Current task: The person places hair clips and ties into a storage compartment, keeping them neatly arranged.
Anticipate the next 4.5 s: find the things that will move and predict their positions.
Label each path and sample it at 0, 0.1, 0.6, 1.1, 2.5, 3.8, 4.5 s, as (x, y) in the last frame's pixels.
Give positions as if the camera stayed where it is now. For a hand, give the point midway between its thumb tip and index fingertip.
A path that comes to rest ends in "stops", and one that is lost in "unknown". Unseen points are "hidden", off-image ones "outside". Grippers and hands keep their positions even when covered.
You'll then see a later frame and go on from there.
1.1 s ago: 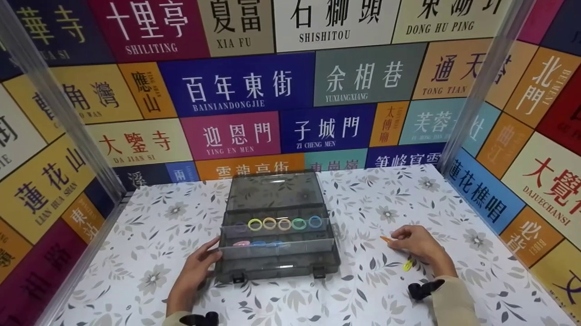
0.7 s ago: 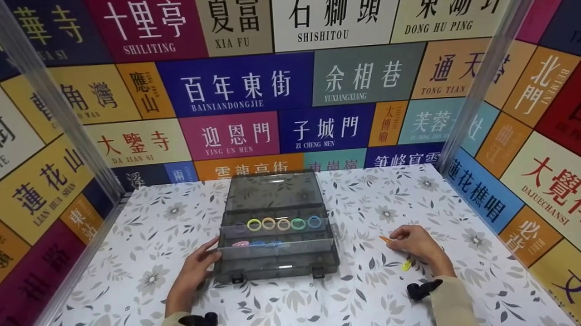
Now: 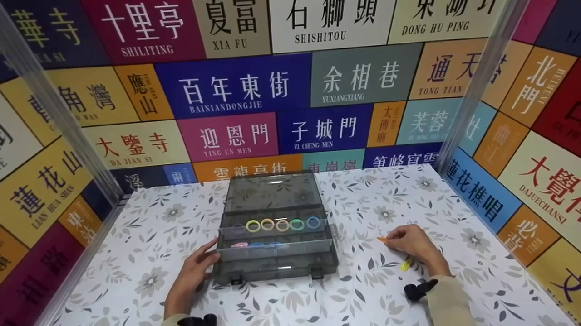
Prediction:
orange hair clip: (382, 239) (382, 239) (375, 233) (356, 228) (291, 232) (288, 241) (290, 245)
right hand: (392, 238) (391, 239) (384, 231) (365, 226) (299, 229) (295, 237) (300, 233)

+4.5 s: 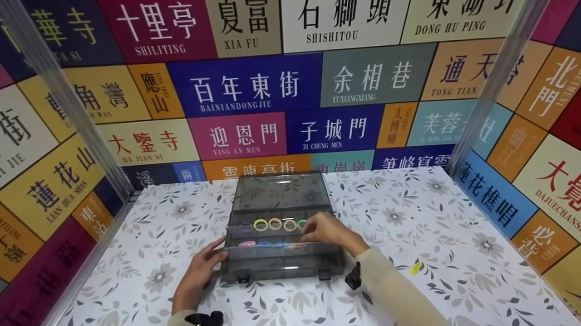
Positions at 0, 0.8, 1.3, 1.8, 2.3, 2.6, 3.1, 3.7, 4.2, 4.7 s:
yellow hair clip: (416, 268) (416, 268) (416, 268) (416, 268) (416, 268) (416, 269) (407, 266) (387, 253) (358, 238) (329, 227)
right hand: (308, 233) (351, 234) (393, 240) (416, 254) (420, 261) (421, 263) (416, 263) (397, 249) (366, 234) (338, 225)

